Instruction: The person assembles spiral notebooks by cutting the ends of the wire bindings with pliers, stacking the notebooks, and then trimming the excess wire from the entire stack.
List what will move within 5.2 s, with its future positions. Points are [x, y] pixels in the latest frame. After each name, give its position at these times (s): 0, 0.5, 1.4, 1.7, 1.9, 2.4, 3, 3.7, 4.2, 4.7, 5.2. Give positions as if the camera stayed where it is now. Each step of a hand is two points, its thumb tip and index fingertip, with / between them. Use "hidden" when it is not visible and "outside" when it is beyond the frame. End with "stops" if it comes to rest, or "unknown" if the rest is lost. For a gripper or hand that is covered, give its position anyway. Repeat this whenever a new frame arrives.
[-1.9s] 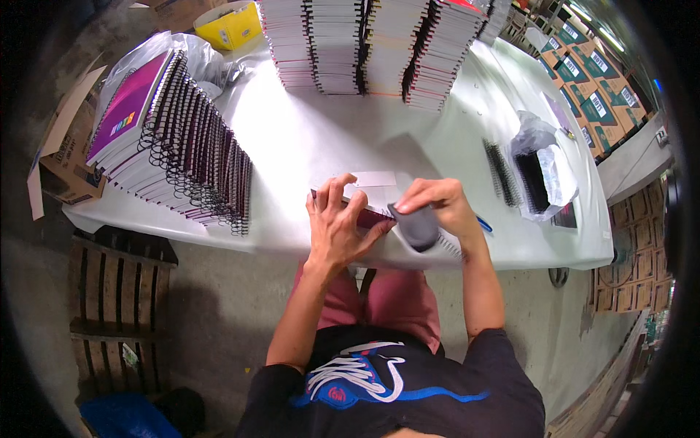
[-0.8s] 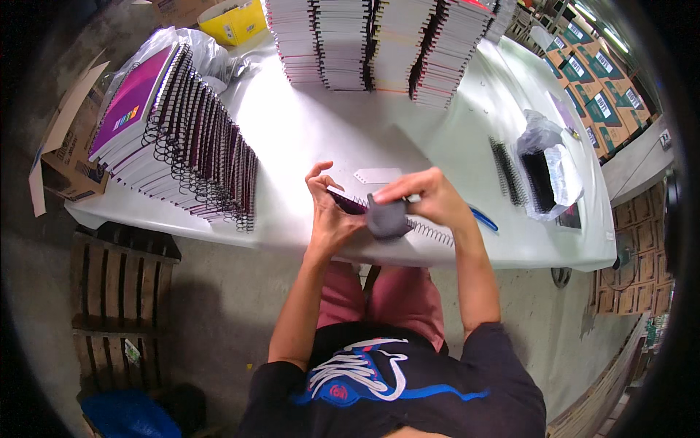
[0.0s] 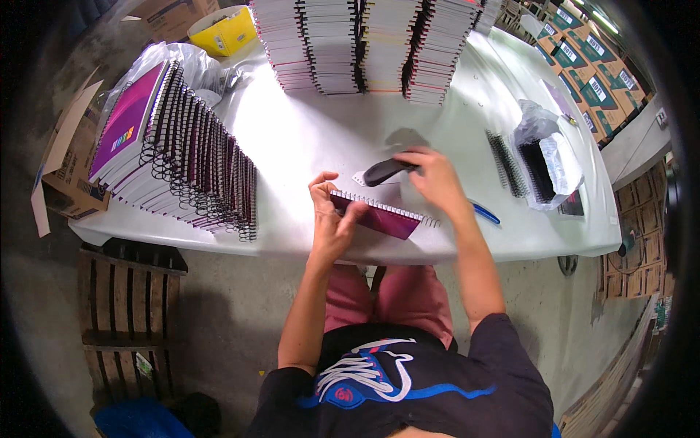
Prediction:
purple spiral notebook: [376, 218] [370, 189] [355, 184] [362, 184] [370, 184] [361, 205] [177, 20] [178, 99] [146, 115] [137, 123] [170, 123]
black rubber pad: [387, 171] [407, 171] stops
blue-handled cutting pliers: [483, 212] [457, 214] [426, 219] [458, 206] [458, 205] [471, 207] stops
stack of purple spiral notebooks: [183, 155] [183, 155] [183, 155] [183, 155] [183, 155] [183, 155] [183, 155] [183, 155] [178, 164] [161, 169] [203, 166]
left hand: [373, 209]/[336, 192] [356, 199]/[300, 172] [329, 191]/[279, 175] [316, 189]/[297, 167] [317, 188]/[302, 164] [292, 240]/[272, 211] [111, 209]/[83, 195] [139, 183]/[96, 163] [123, 164]/[104, 147] [95, 206]/[87, 168] [241, 230]/[200, 212]
right hand: [410, 175]/[399, 155] [449, 227]/[452, 201] [422, 230]/[417, 205] [457, 217]/[464, 198] [446, 218]/[462, 195] [412, 173]/[409, 148] outside [204, 14]/[181, 43] [159, 51]/[155, 66] [179, 42]/[163, 58] [264, 176]/[242, 158]

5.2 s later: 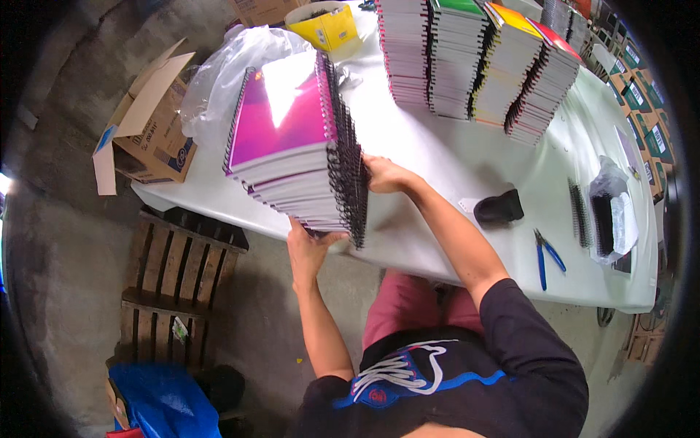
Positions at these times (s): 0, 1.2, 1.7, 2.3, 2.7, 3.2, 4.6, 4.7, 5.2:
purple spiral notebook: [280, 109] [270, 125] [267, 131] [269, 141] [263, 138] [267, 133] [213, 168] stops
blue-handled cutting pliers: [545, 252] [545, 252] [545, 252] [545, 252] [545, 252] [545, 252] [530, 246] [506, 263] [366, 267]
stack of purple spiral notebooks: [306, 159] [308, 176] [302, 180] [296, 183] [299, 177] [302, 176] [315, 211] stops
left hand: [342, 231]/[303, 206] [280, 202]/[287, 186] [278, 206]/[289, 189] [268, 215]/[277, 195] [234, 210]/[247, 186] [237, 193]/[257, 169] [330, 267]/[320, 259] [327, 264]/[318, 258] [325, 264]/[320, 256]
right hand: [370, 182]/[349, 159] [379, 210]/[381, 174] [353, 224]/[373, 163] [319, 273]/[341, 198] [286, 275]/[277, 253] [310, 281]/[299, 245] [523, 260]/[539, 234] [488, 279]/[500, 242] [376, 281]/[371, 258]

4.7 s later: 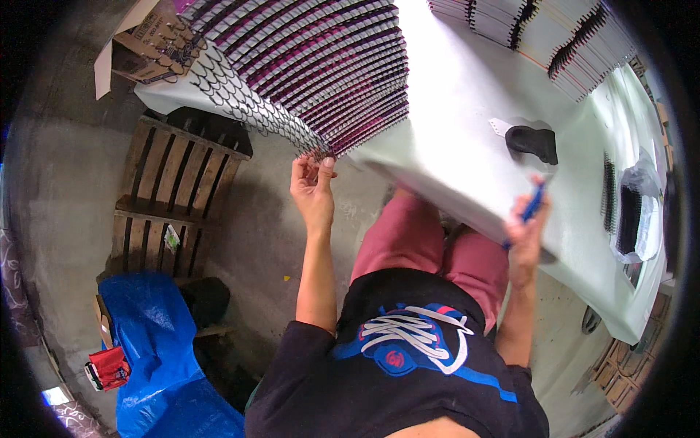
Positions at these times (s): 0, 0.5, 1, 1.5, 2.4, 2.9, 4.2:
blue-handled cutting pliers: [533, 205] [369, 169] [359, 169] [374, 166] [373, 165] [361, 162] [372, 162]
bunch of black wire offcuts: hidden hidden hidden [330, 176] [325, 181] [320, 157] [314, 179]
left hand: [327, 159]/[317, 152] [324, 158]/[320, 150] [323, 159]/[320, 153] [323, 167]/[323, 163] [311, 175]/[321, 167] [317, 158]/[322, 151] [297, 170]/[310, 159]
right hand: [511, 216]/[530, 178] [380, 186]/[379, 157] [371, 185]/[375, 163] [384, 181]/[388, 156] [381, 176]/[382, 150] [371, 174]/[372, 149] [377, 174]/[380, 145]

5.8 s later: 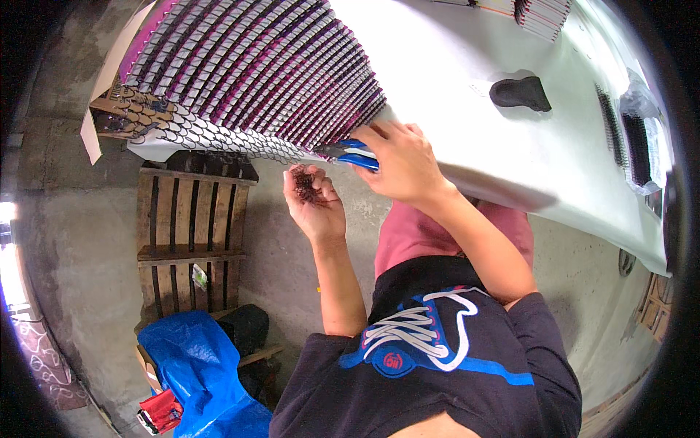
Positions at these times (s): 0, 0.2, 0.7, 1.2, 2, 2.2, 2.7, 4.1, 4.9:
blue-handled cutting pliers: [350, 152] [347, 148] [342, 152] [334, 148] [331, 145] [328, 147] [335, 143] [319, 141] [317, 135]
bunch of black wire offcuts: [305, 186] [307, 180] [289, 177] [282, 183] [281, 176] [280, 178] [288, 166] [278, 165] [265, 166]
left hand: [280, 176]/[295, 161] [276, 174]/[294, 157] [295, 157]/[294, 150] [289, 164]/[285, 151] [274, 163]/[278, 151] [278, 162]/[281, 154] [270, 160]/[274, 148] [263, 159]/[269, 149] [262, 157]/[259, 140]
right hand: [361, 165]/[356, 135] [358, 161]/[354, 129] [359, 163]/[357, 138] [347, 159]/[343, 128] [348, 159]/[338, 121] [341, 161]/[341, 130] [350, 157]/[343, 121] [335, 153]/[334, 123] [337, 150]/[325, 112]

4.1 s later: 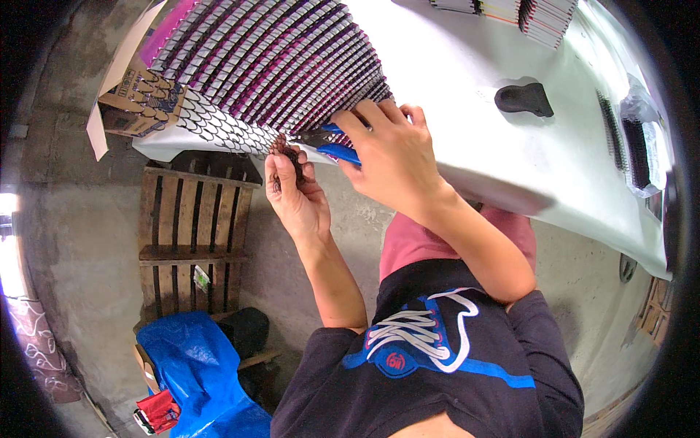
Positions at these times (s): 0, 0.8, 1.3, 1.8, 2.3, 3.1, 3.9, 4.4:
blue-handled cutting pliers: [330, 141] [329, 136] [327, 140] [328, 134] [329, 140] [320, 132] [416, 133] [424, 158]
bunch of black wire offcuts: [289, 164] [276, 165] [273, 170] [269, 166] [265, 171] [257, 171] [269, 212] [167, 78]
left hand: [275, 158]/[280, 148] [274, 156]/[271, 139] [277, 148]/[273, 138] [270, 155]/[266, 142] [268, 153]/[267, 138] [260, 151]/[253, 136] [271, 190]/[256, 184] [169, 58]/[170, 56]
right hand: [346, 154]/[345, 125] [347, 151]/[338, 113] [353, 147]/[343, 124] [349, 149]/[333, 109] [349, 152]/[341, 122] [348, 133]/[336, 113] [412, 145]/[406, 113] [432, 166]/[425, 138]

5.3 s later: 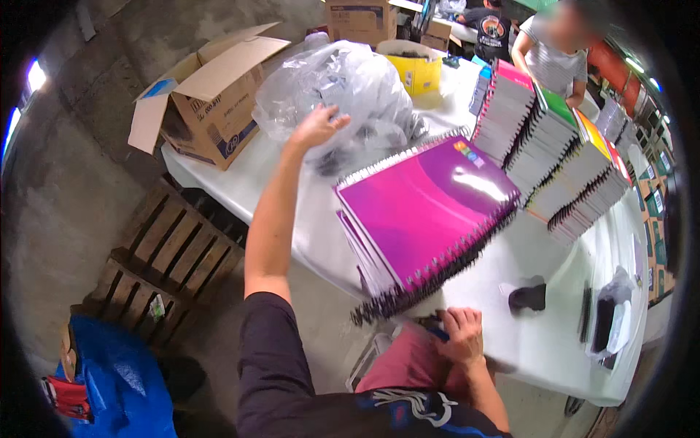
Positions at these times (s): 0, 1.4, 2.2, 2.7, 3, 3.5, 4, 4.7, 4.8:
blue-handled cutting pliers: [434, 325] [402, 311] [402, 310] [406, 311] [407, 307] [398, 301] [403, 303] stops
bunch of black wire offcuts: hidden hidden [360, 308] [344, 315] [335, 320] [348, 289] [334, 317] [325, 316] [343, 328]
left hand: [346, 119]/[337, 108] [350, 298]/[342, 278] [346, 300]/[350, 288] [323, 303]/[343, 298] [312, 294]/[334, 278] [342, 292]/[347, 278] [346, 302]/[344, 277] [295, 279]/[321, 260] [330, 288]/[341, 272]
right hand: [433, 335]/[442, 312] [404, 323]/[417, 296] [404, 318]/[420, 297] [409, 320]/[420, 301] [409, 317]/[425, 295] [404, 314]/[418, 298] [406, 316]/[422, 298] stops

